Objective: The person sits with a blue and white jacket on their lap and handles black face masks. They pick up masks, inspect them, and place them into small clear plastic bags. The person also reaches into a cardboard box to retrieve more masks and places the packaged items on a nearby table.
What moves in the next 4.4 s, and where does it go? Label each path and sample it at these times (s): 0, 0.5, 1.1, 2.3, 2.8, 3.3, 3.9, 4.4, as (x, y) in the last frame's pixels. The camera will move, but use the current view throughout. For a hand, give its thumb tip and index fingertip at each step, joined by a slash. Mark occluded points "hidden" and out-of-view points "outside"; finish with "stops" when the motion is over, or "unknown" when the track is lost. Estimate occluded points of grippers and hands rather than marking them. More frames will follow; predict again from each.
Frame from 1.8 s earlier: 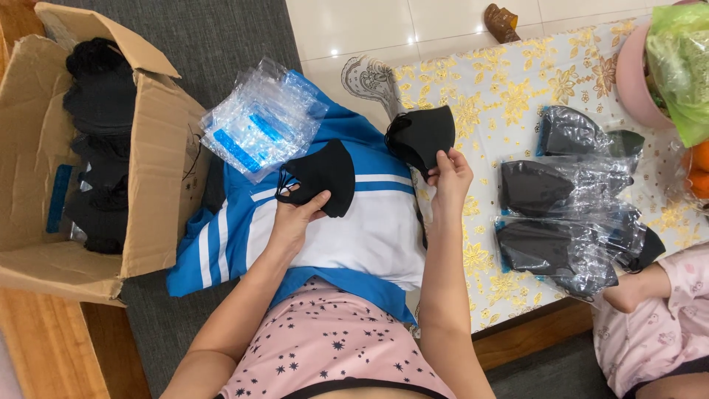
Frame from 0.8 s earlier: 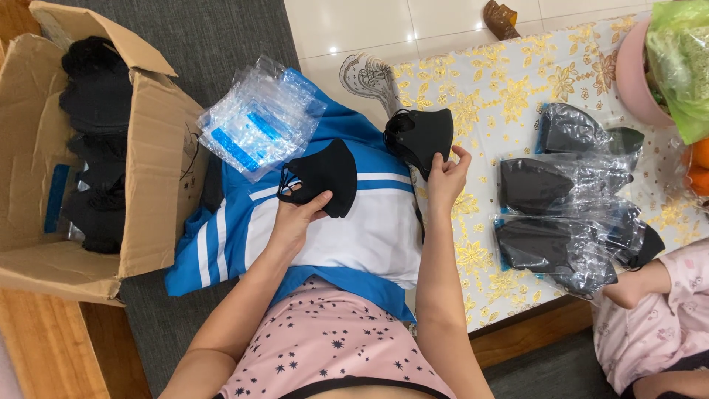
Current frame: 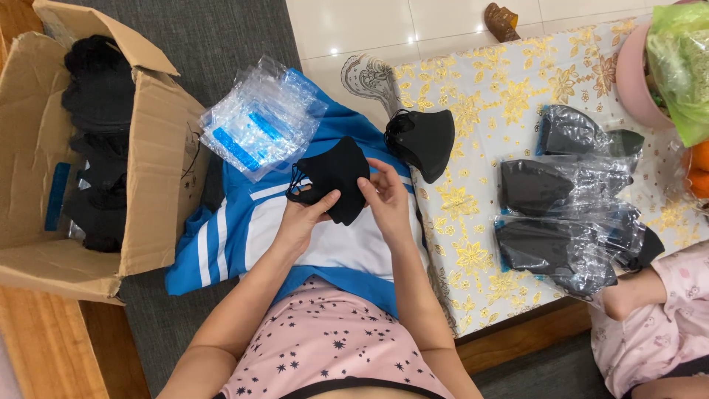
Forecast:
small bunch of black face masks: (333, 180) (341, 184) (339, 193) (323, 173) (327, 174) (350, 195) (352, 201) (349, 187)
black face mask: hidden hidden (347, 179) (424, 134) (422, 136) (419, 145) stops
left hand: (344, 190)/(338, 188) (349, 199)/(343, 193) (351, 199)/(346, 194) (334, 185)/(323, 180) (337, 186)/(325, 182) (350, 205)/(349, 198) (349, 210)/(347, 205) (352, 193)/(347, 186)
right hand: (360, 180)/(367, 160) (365, 169)/(375, 143) (366, 165)/(373, 155) (441, 148)/(447, 142) (438, 149)/(462, 142) (367, 200)/(381, 169) (373, 188)/(371, 172) (366, 188)/(372, 189)

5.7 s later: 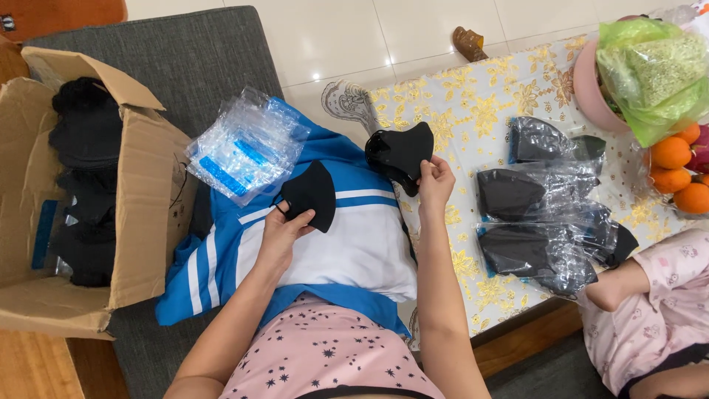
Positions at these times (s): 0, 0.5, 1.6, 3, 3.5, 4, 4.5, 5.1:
stack of black face masks: (399, 155) (399, 155) (399, 155) (397, 160) (421, 154) (419, 159) (414, 158) (322, 201)
small bunch of black face masks: (309, 196) (313, 196) (334, 191) hidden hidden hidden hidden hidden
left hand: (318, 209)/(309, 197) (322, 211)/(313, 199) (326, 215)/(320, 203) (361, 174)/(362, 149) (407, 167)/(431, 133) (405, 161)/(441, 144) (407, 166)/(428, 135) (323, 199)/(319, 181)
right hand: (424, 162)/(425, 157) (423, 166)/(432, 156) (352, 193)/(352, 188) (399, 166)/(421, 161) (417, 175)/(432, 158) (418, 180)/(435, 159) (413, 175)/(425, 165) (331, 209)/(334, 191)

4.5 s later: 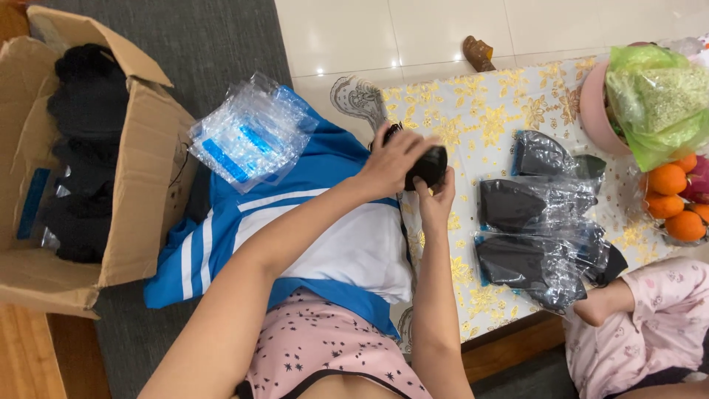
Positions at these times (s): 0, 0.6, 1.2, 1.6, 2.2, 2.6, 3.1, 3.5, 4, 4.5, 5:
stack of black face masks: (421, 162) (328, 195) (338, 210) (327, 213) (325, 214) (308, 180) (263, 195) (260, 203) (260, 204) (260, 205) (391, 230)
clear plastic bag with blue strip: hidden hidden hidden (239, 141) (231, 147) (236, 158) (233, 143) (226, 129) (238, 117) (192, 78) (318, 202)
left hand: (412, 170)/(438, 140) (326, 195)/(323, 176) (310, 182)/(310, 173) (264, 164)/(264, 159) (228, 162)/(236, 156) (251, 181)/(261, 175) (227, 149)/(236, 147) (212, 144)/(227, 128) (190, 114)/(207, 94) (154, 111)/(168, 92) (278, 234)/(297, 227)
right hand: (417, 179)/(430, 170) (334, 205)/(338, 187) (340, 217)/(346, 207) (328, 221)/(333, 203) (327, 223)/(331, 202) (309, 188)/(319, 169) (263, 191)/(273, 157) (262, 195)/(270, 167) (266, 197)/(268, 191) (269, 199)/(269, 159) (405, 241)/(397, 209)

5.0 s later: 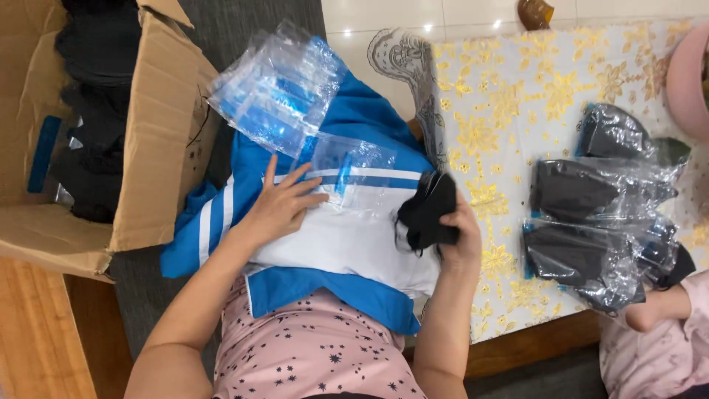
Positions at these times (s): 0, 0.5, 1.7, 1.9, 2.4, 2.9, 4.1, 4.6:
stack of black face masks: (429, 211) (396, 185) (393, 190) (392, 190) (384, 194) (396, 181) (384, 168) (342, 151)
clear plastic bag with blue strip: (349, 174) (336, 164) (331, 163) (341, 163) (340, 150) (377, 153) (377, 159) (352, 152)
left hand: (303, 207)/(325, 201) (360, 189)/(353, 184) (343, 175)/(340, 173) (348, 175)/(347, 176) (355, 178)/(356, 176) (365, 191)/(377, 179) (380, 205)/(381, 186) (355, 170)/(359, 165)
right hand: (445, 224)/(438, 188) (405, 193)/(414, 171) (403, 198)/(413, 176) (400, 198)/(410, 175) (389, 200)/(397, 173) (405, 184)/(412, 172) (402, 185)/(411, 168) (417, 191)/(455, 171)

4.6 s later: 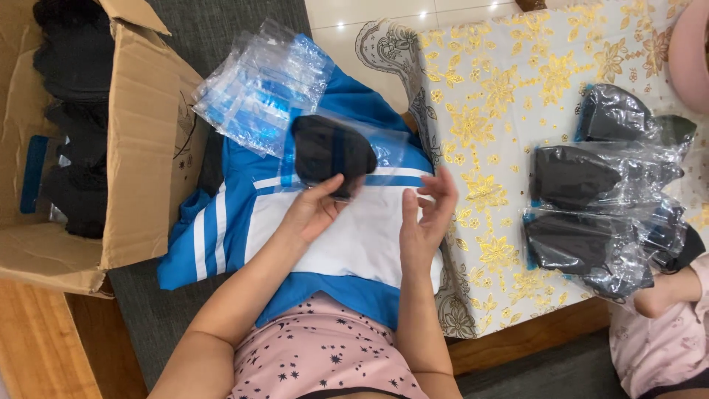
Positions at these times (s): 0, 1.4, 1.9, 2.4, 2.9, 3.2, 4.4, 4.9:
stack of black face masks: (331, 153) (537, 163) (662, 198) (485, 283) stops
clear plastic bag with blue strip: (341, 154) (550, 166) (669, 199) (494, 278) stops
left hand: (344, 172)/(348, 167) (370, 213)/(380, 201) (370, 211)/(381, 203) (311, 233)/(320, 215) outside (83, 73)/(73, 88) (106, 51)/(87, 52) (12, 42)/outside
right hand: (408, 191)/(447, 169) (545, 168)/(584, 158) (691, 213)/outside unknown

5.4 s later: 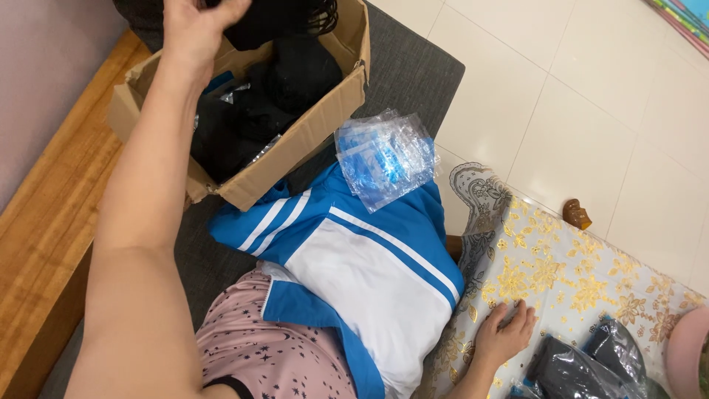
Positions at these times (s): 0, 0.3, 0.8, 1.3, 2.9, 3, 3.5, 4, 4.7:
thick stack of black face masks: (302, 55) (300, 85) (391, 230) (416, 245) (402, 297) (402, 294) (451, 263) (516, 296) (545, 287)
bunch of black face masks: hidden hidden hidden (373, 253) hidden (296, 55) (306, 67) stops
right hand: (505, 307)/(523, 303) (507, 305)/(536, 305) (413, 255)/(423, 230) (429, 254)/(422, 251) (404, 308)/(418, 301) (403, 307)/(417, 300) (425, 277)/(444, 274) (477, 288)/(517, 285) (511, 295)/(538, 296)

